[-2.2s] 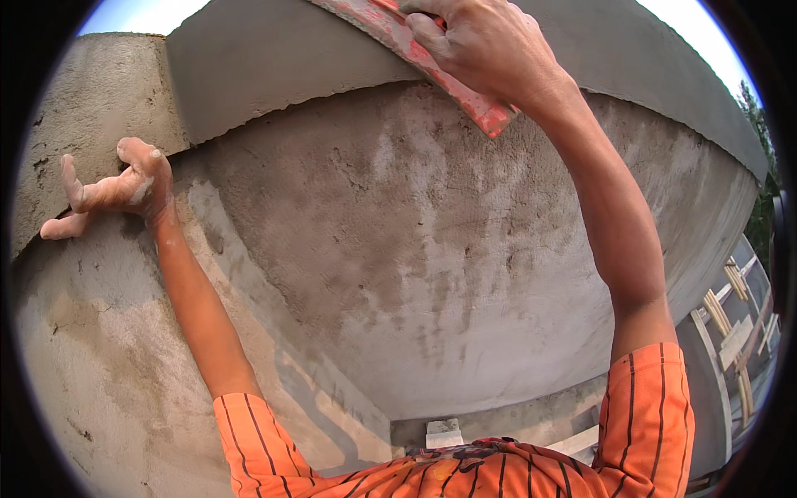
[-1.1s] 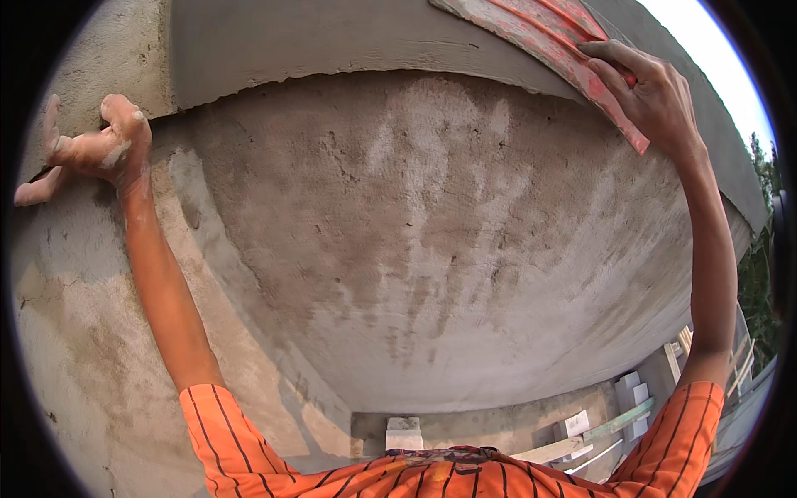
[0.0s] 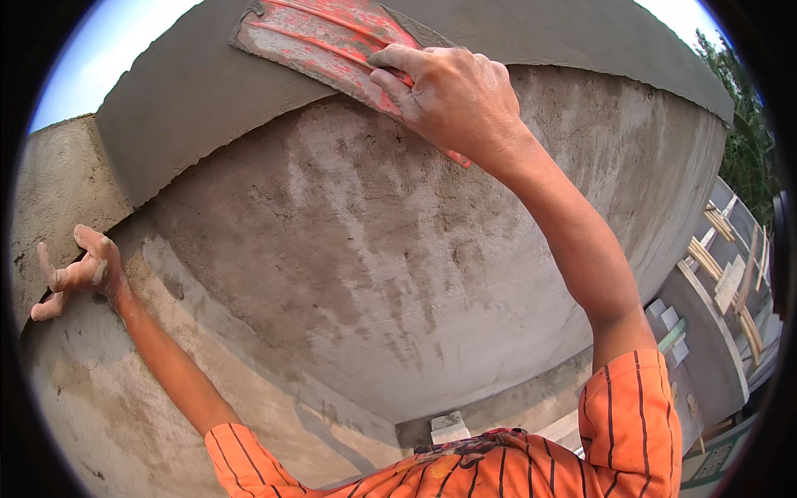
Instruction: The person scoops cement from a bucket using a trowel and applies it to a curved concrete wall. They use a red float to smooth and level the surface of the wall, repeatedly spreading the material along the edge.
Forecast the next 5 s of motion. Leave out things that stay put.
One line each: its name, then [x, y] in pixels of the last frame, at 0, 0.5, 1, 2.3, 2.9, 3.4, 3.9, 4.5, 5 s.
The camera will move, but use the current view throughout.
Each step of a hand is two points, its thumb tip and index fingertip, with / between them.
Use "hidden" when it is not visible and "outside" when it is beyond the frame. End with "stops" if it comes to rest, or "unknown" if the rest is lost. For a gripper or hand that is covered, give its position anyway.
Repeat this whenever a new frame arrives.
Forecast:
red plastering float: [349, 60] [512, 77] [406, 41] [301, 243] [273, 291] [162, 193] [147, 182] [379, 52] [141, 196]
left hand: [77, 226]/[49, 228] [82, 224]/[50, 231] [79, 212]/[51, 213] [111, 290]/[70, 314] [323, 338]/[309, 319] [164, 219]/[151, 227] [141, 179]/[124, 186] [391, 53]/[344, 44] [145, 209]/[137, 220]
right hand: [381, 76]/[398, 71] [498, 59]/[500, 57] [407, 21]/[420, 23] [348, 300]/[340, 271] [346, 359]/[306, 321] [558, 135]/[569, 111] [554, 139]/[564, 118] stops

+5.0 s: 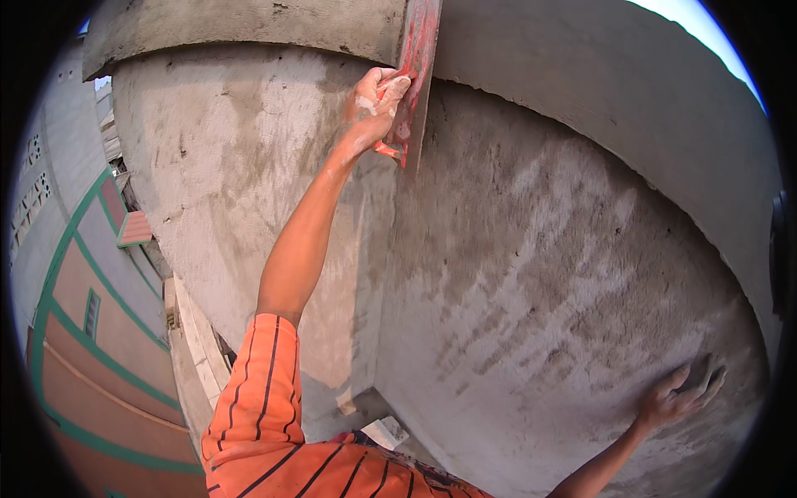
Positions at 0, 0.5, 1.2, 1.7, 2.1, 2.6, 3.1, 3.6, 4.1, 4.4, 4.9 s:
red plastering float: [416, 65] [483, 57] [482, 70] [435, 61] [427, 48] [471, 32] [441, 25] [592, 92] [542, 120] [559, 110] [467, 89]
left hand: [411, 75]/[397, 75] [488, 35]/[464, 23] [490, 48]/[462, 33] [435, 45]/[418, 39] [440, 29]/[430, 32] [479, 21]/[467, 29] [445, 8]/[434, 18] [590, 104]/[566, 89] [540, 130]/[507, 97] [562, 102]/[527, 78] [478, 82]/[450, 76]
right hand: [694, 365]/[716, 359] [695, 368]/[716, 363] [694, 367]/[714, 360] [693, 367]/[714, 361] [691, 366]/[711, 360] [693, 369]/[713, 363] [692, 370]/[711, 366] [689, 373]/[706, 367] [699, 406]/[714, 405] [695, 409]/[708, 405] [696, 402]/[709, 401]

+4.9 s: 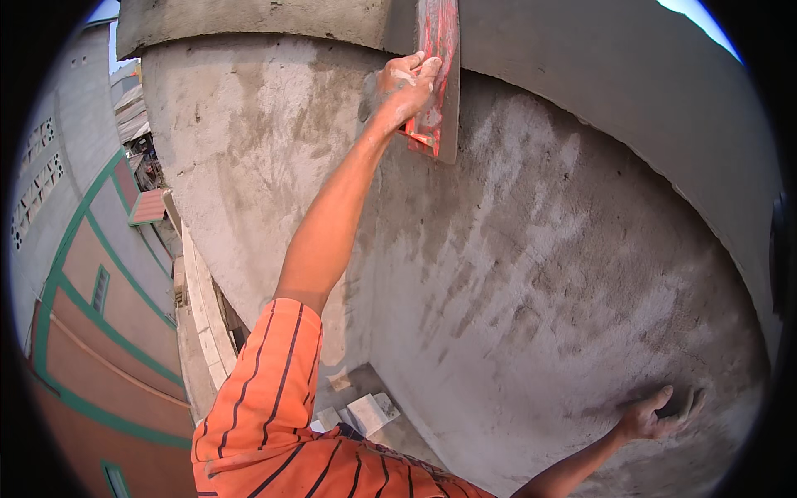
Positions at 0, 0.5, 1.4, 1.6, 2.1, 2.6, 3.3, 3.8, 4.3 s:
red plastering float: [437, 65] [430, 46] [446, 74] [447, 74] [440, 88] [426, 51] [525, 82] [439, 20] [438, 30]
left hand: [443, 58]/[426, 55] [429, 31]/[420, 56] [441, 65]/[425, 56] [442, 69]/[427, 63] [437, 88]/[421, 80] [427, 38]/[425, 48] [512, 103]/[494, 79] [449, 16]/[443, 33] [462, 13]/[456, 28]

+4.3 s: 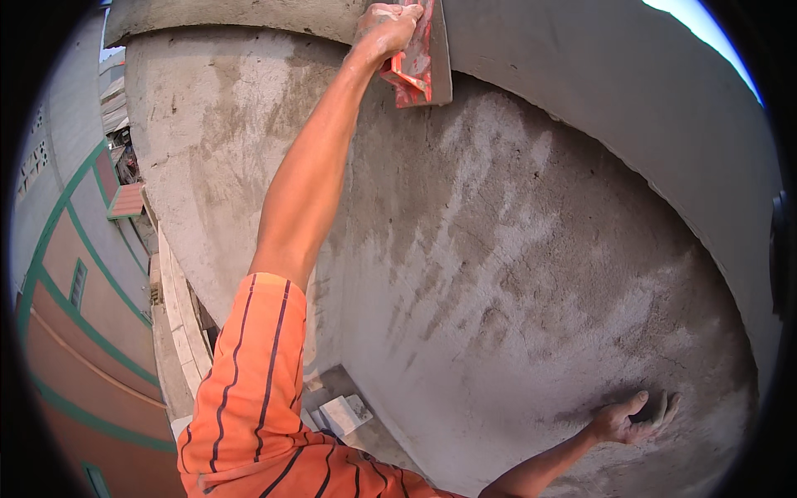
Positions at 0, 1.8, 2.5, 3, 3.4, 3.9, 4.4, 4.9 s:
red plastering float: [421, 31] [727, 394] [719, 377] hidden hidden [731, 366] [734, 280] [645, 196]
left hand: [446, 15]/[440, 30] [566, 458]/[613, 398] [354, 418]/[357, 413] [350, 413]/[353, 409] [372, 407]/[377, 401] [393, 400]/[400, 397] [374, 411]/[382, 410] [372, 405]/[380, 404]
right hand: [652, 392]/[667, 392] [649, 454]/[687, 448] [718, 400]/[728, 393] unknown

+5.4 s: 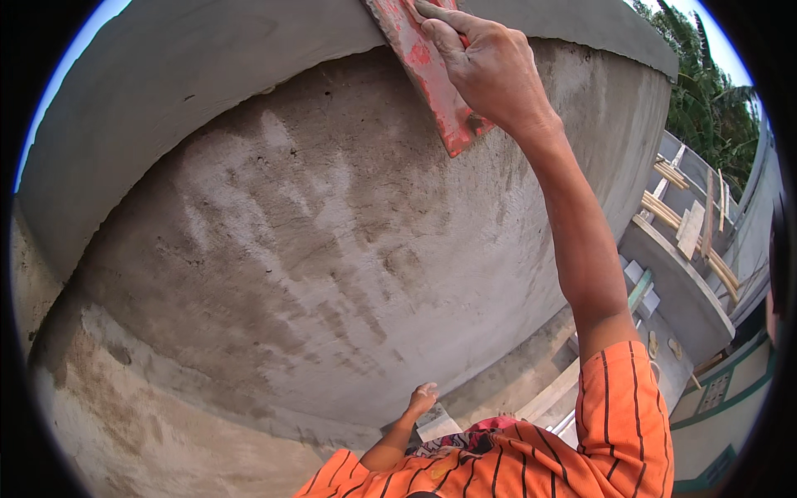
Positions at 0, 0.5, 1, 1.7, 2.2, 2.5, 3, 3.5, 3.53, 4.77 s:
red plastering float: [430, 56] [332, 20] [254, 12] outside [468, 4] outside [496, 23] outside outside [549, 20]
left hand: [441, 394]/[439, 386] [457, 382]/[459, 371] [458, 343]/[459, 327] [411, 370]/[411, 352] [425, 367]/[426, 350] [434, 370]/[436, 351] [464, 371]/[468, 352] [449, 357]/[451, 337] [450, 358]/[452, 337] [420, 356]/[422, 338]
right hand: [420, 29]/[411, 34] [350, 2]/outside outside/[304, 1] outside outside outside outside outside outside outside

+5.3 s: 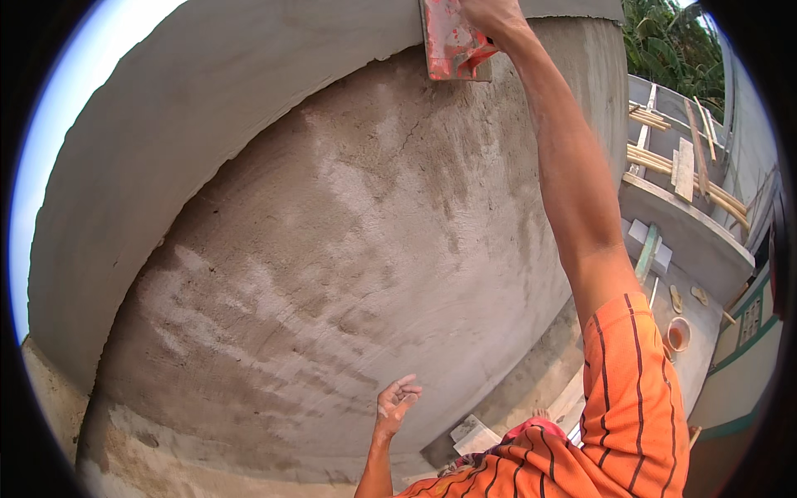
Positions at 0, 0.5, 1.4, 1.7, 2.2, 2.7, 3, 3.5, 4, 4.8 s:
red plastering float: [451, 19] [415, 41] [483, 57] [486, 55] [488, 32] [483, 2] [406, 14] [401, 19] [509, 35] [461, 35]
left hand: [417, 396]/[412, 377] [448, 347]/[444, 333] [309, 340]/[280, 341] [309, 339]/[284, 339] [312, 339]/[286, 338] [315, 335]/[291, 331] [295, 362]/[268, 366] [322, 304]/[296, 298] [325, 288]/[299, 284] [324, 287]/[297, 280]
right hand: outside [420, 25]/[418, 18] [495, 55]/[490, 44] [508, 29]/[502, 26] [500, 30]/[491, 23] outside outside [431, 27]/[415, 20] [520, 28]/[512, 22] [482, 43]/[471, 35]

